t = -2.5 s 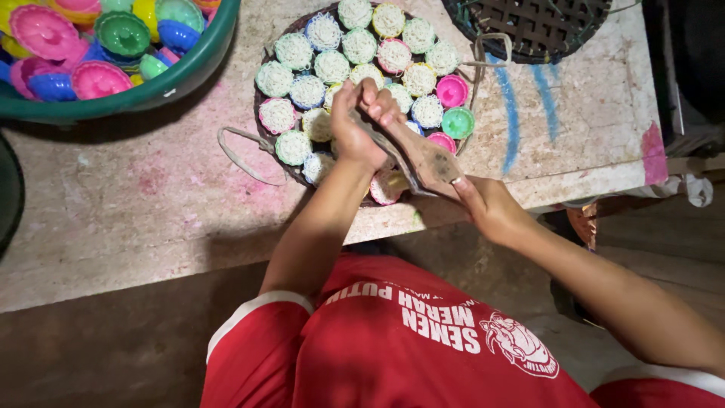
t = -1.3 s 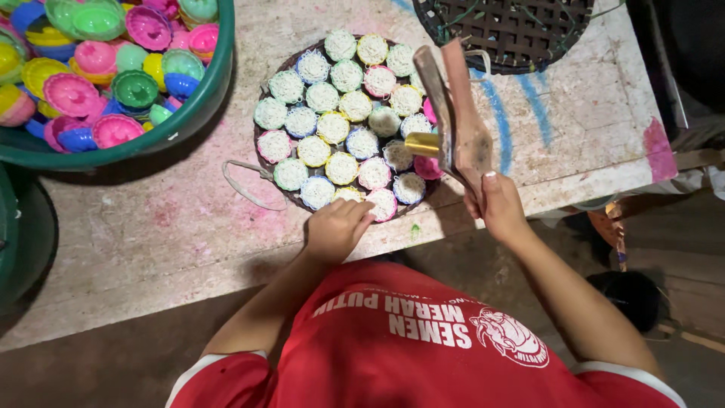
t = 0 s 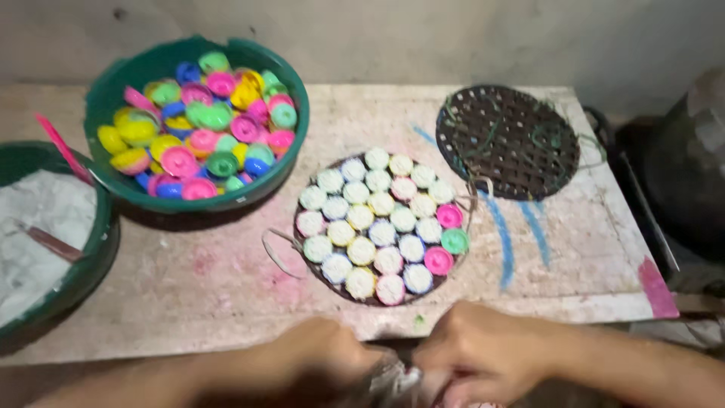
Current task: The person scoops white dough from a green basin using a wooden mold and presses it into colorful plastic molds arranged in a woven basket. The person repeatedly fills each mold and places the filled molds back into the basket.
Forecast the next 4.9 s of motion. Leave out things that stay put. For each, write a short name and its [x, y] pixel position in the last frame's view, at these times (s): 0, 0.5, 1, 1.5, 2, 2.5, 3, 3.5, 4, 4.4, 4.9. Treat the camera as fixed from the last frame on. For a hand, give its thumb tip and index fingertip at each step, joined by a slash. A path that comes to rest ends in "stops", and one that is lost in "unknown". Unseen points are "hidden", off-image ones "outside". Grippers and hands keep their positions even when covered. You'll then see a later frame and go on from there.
wooden dough press with brass nozzle: [397, 383] outside outside outside outside outside outside outside outside outside outside
thin wooden dough spatula: [53, 244] [53, 244] outside [12, 265] [24, 276] [44, 252] [93, 233] [86, 236] [105, 234] outside [36, 265]
left hand: [367, 397]/[375, 392] [61, 406]/[83, 374] outside outside outside outside outside outside outside outside outside
right hand: [448, 405]/[453, 370] [225, 380]/[233, 351] outside outside outside outside outside outside outside outside outside

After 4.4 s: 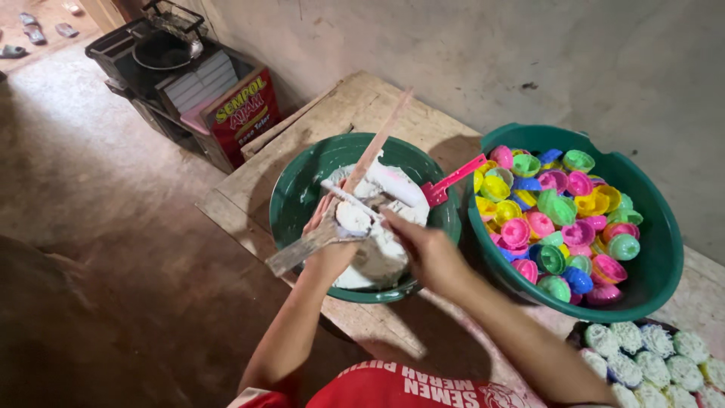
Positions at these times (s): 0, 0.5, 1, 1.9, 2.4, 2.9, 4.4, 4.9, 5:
wooden dough press with brass nozzle: [340, 215] [341, 199] [331, 211] [452, 256] [561, 341] outside outside outside outside
thin wooden dough spatula: [368, 211] [384, 225] [432, 189] [399, 202] [399, 202] [399, 202] hidden hidden hidden
left hand: [359, 219]/[343, 185] [355, 208]/[322, 168] [323, 240]/[332, 225] [427, 295]/[450, 278] [539, 358]/[550, 336] outside outside outside outside
right hand: [395, 240]/[383, 209] [396, 246]/[389, 221] [441, 195]/[427, 171] [529, 218]/[478, 174] [628, 395]/[672, 354] outside outside outside outside

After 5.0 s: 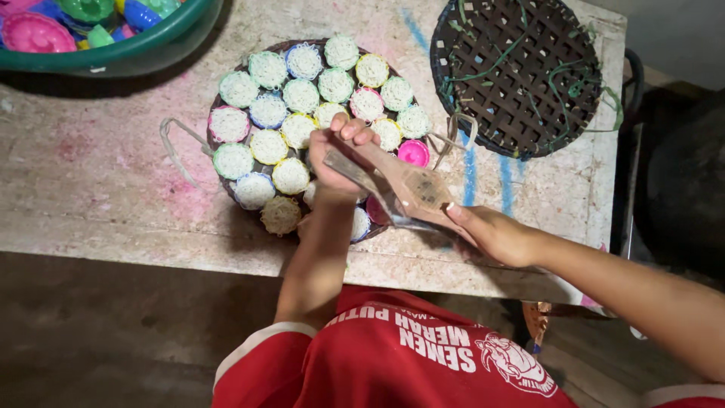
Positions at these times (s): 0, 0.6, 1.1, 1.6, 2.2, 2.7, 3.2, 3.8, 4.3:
wooden dough press with brass nozzle: [410, 195] [413, 192] [410, 181] [414, 168] [440, 145] [433, 154] [423, 148] stops
left hand: [326, 129]/[336, 130] [329, 126]/[339, 127] [322, 116]/[337, 118] [326, 98]/[346, 97] [357, 216]/[365, 182] [335, 89]/[360, 100] [335, 95]/[347, 109] [333, 94]/[344, 107] [340, 89]/[352, 100]
right hand: [452, 207]/[452, 244] [450, 205]/[448, 241] [447, 197]/[449, 230] [452, 184]/[452, 214] [479, 180]/[466, 201] [475, 157]/[480, 199] [455, 164]/[467, 179] [451, 159]/[462, 179] [459, 153]/[471, 177]

